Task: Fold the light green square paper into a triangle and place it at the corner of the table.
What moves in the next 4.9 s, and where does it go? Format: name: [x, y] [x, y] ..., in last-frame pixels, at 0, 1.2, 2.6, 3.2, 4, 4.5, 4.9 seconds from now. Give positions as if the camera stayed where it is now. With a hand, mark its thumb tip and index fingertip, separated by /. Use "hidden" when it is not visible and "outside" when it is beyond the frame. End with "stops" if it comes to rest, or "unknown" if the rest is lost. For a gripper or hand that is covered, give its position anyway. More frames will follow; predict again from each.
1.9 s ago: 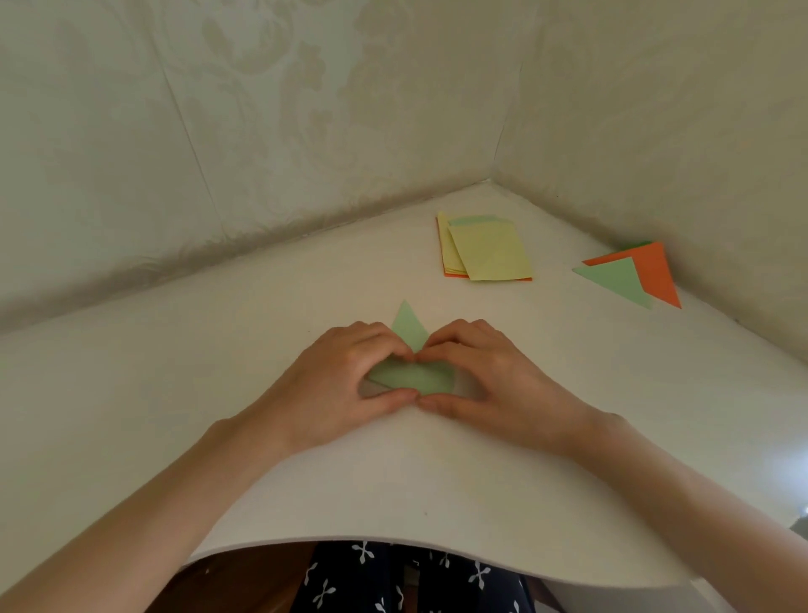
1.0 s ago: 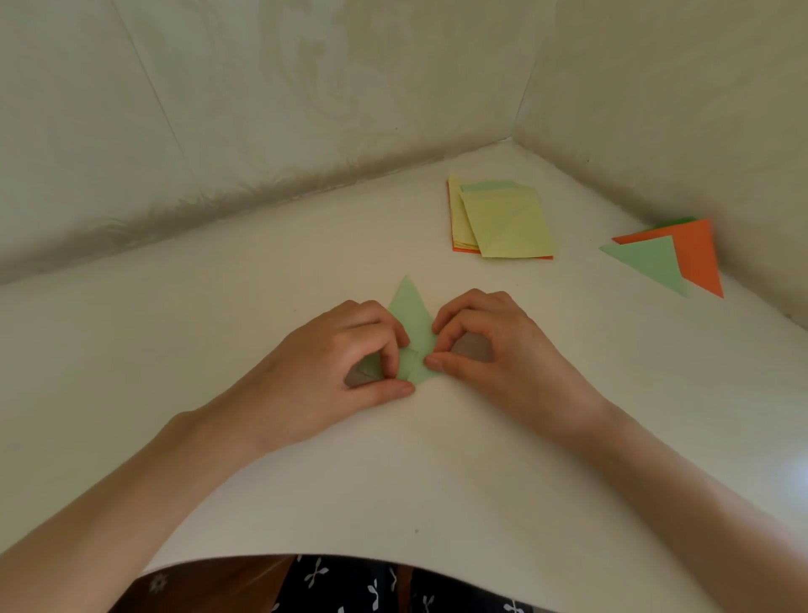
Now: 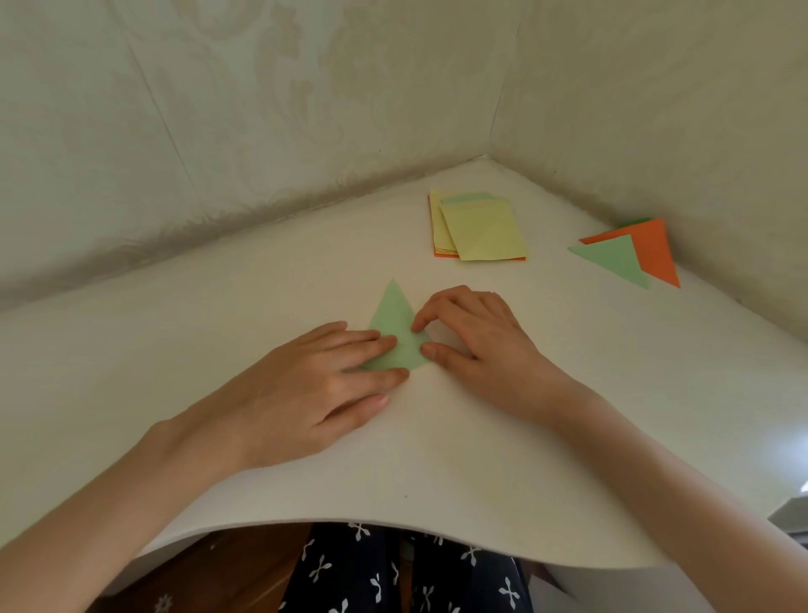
left hand: [388, 388]/[399, 373] [379, 352]/[379, 349] [387, 363]/[396, 348] [385, 365]/[397, 350] [357, 341]/[366, 322] [363, 325]/[389, 310] [361, 327]/[396, 317]
right hand: [426, 344]/[410, 327] [408, 365]/[415, 348] [442, 327]/[410, 320] [457, 352]/[428, 330] [428, 336]/[410, 333] [433, 339]/[428, 334] [437, 329]/[430, 329]

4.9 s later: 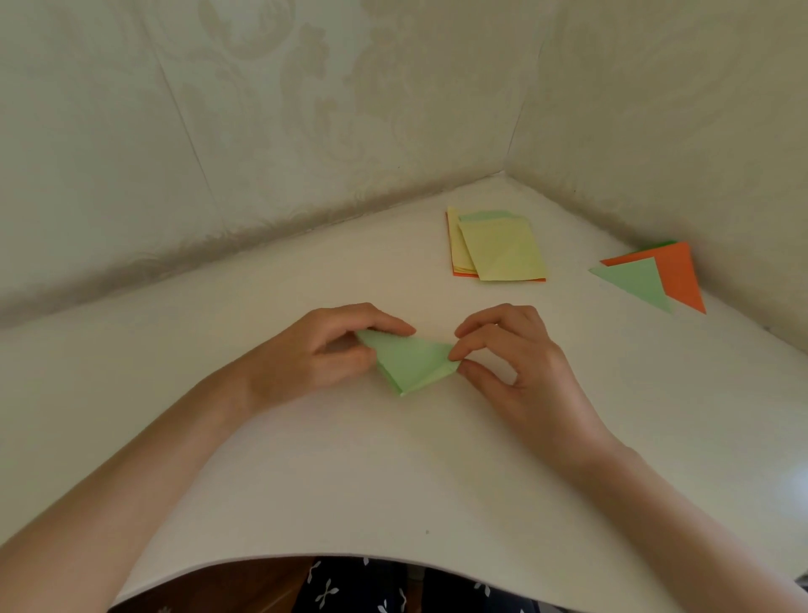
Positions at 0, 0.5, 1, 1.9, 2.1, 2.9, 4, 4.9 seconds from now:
light green paper: [408, 359] [412, 351] [412, 359] [409, 341] [429, 346] [426, 390] [433, 305] [427, 331]
left hand: [383, 352]/[418, 341] [382, 355]/[416, 334] [385, 356]/[420, 318] [387, 297]/[391, 318] [410, 307]/[407, 330] [444, 357]/[447, 375] [412, 323]/[408, 314] [395, 334]/[415, 264]
right hand: [460, 355]/[452, 353] [463, 353]/[454, 357] [460, 354]/[450, 363] [448, 349]/[448, 342] [460, 339]/[482, 320] [448, 356]/[455, 354] [479, 323]/[481, 335] [467, 344]/[478, 381]

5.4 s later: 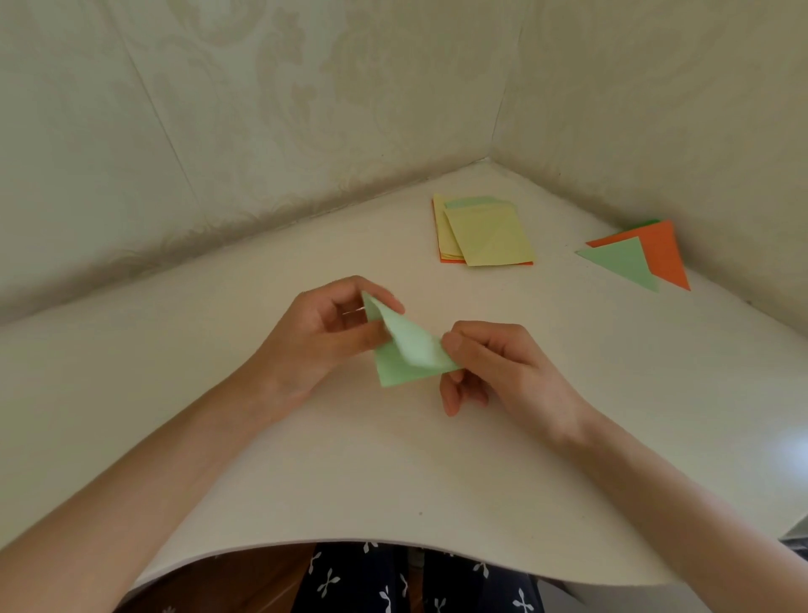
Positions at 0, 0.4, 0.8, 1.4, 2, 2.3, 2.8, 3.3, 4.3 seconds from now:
light green paper: [405, 349] [417, 318] [416, 323] [412, 343] [408, 347] [400, 341] [399, 345] [409, 327] [374, 297]
left hand: [407, 340]/[402, 310] [387, 305]/[374, 327] [391, 309]/[371, 289] [407, 330]/[409, 301] [422, 356]/[416, 334] [413, 350]/[411, 326] [413, 349]/[413, 329] [420, 331]/[421, 311] [384, 294]/[382, 282]
right hand: [446, 331]/[455, 372] [436, 339]/[434, 335] [434, 345]/[440, 309] [428, 351]/[436, 332] [429, 354]/[433, 348] [431, 353]/[435, 354] [444, 334]/[435, 357] [442, 317]/[437, 355] [400, 297]/[381, 335]

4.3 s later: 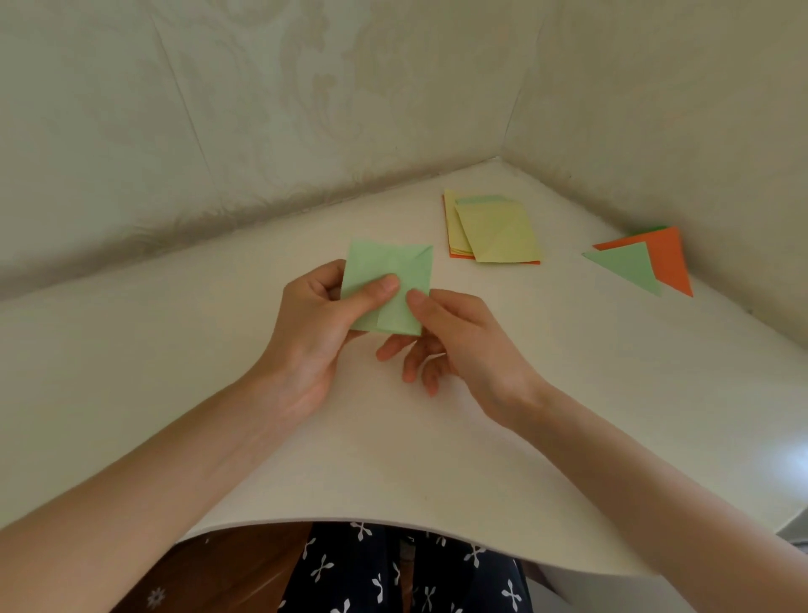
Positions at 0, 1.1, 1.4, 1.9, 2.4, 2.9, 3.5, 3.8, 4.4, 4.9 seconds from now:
light green paper: [386, 286] [393, 321] [383, 311] [388, 336] [392, 344] [402, 318] [394, 289] [405, 285] [413, 345] [399, 304]
left hand: [397, 283]/[394, 272] [402, 324]/[404, 301] [394, 316]/[394, 303] [402, 307]/[396, 308] [396, 328]/[400, 321] [368, 297]/[374, 299] [380, 271]/[390, 272] [382, 278]/[393, 284] [408, 313]/[412, 315] [386, 280]/[382, 295]
right hand: [412, 287]/[392, 324] [422, 281]/[425, 293] [437, 281]/[421, 306] [420, 325]/[419, 317] [412, 318]/[413, 331] [429, 298]/[428, 308] [434, 261]/[422, 295] [430, 282]/[420, 292] [414, 307]/[411, 326] [429, 308]/[431, 319]

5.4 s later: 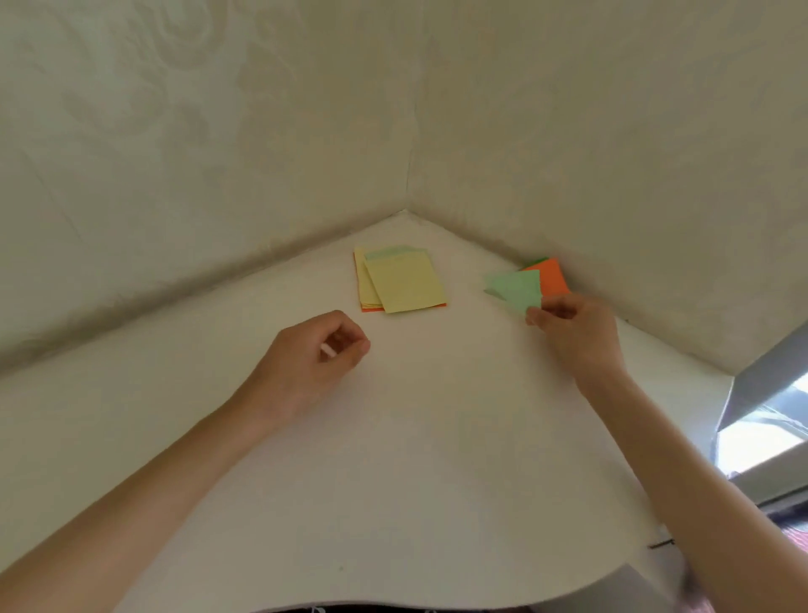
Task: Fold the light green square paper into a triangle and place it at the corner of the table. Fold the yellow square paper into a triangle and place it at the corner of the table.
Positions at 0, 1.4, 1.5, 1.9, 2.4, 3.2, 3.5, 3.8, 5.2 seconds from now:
yellow paper: [405, 282] [340, 316] [330, 326] [328, 375] [350, 353] [346, 360] [349, 354] [345, 358] [342, 357]
left hand: [366, 342]/[367, 348] [330, 302]/[336, 285] [322, 325]/[325, 303] [324, 364]/[329, 329] [299, 338]/[303, 329] [310, 378]/[327, 382] [320, 374]/[317, 367] [322, 371]/[310, 363] [315, 363]/[295, 369]
right hand: [527, 310]/[530, 306] [377, 327]/[369, 331] [373, 337]/[368, 340] [369, 367]/[364, 370] [388, 326]/[386, 313] [360, 380]/[358, 385] [347, 339]/[368, 360] [341, 340]/[357, 351] [339, 338]/[358, 344]

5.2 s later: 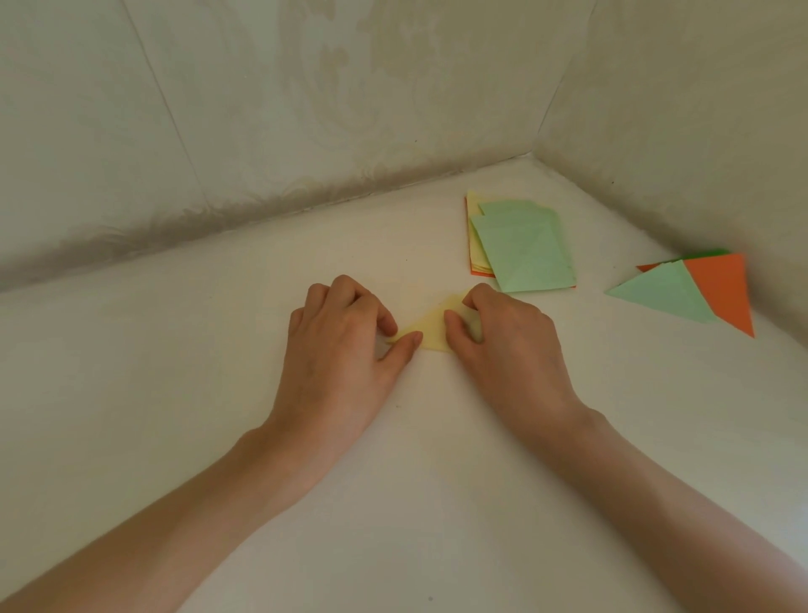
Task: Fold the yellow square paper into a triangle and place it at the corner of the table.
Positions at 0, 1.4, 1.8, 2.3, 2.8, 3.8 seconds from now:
yellow paper: [442, 326] [463, 311] [462, 302] [456, 308] [448, 319] [433, 278]
left hand: [414, 328]/[389, 330] [422, 313]/[438, 299] [420, 304]/[426, 304] [429, 307]/[443, 267] [431, 305]/[403, 332] [397, 271]/[394, 306]
right hand: [447, 304]/[468, 316] [460, 292]/[488, 270] [468, 285]/[470, 295] [462, 297]/[458, 294] [455, 306]/[453, 313] [459, 293]/[457, 310]

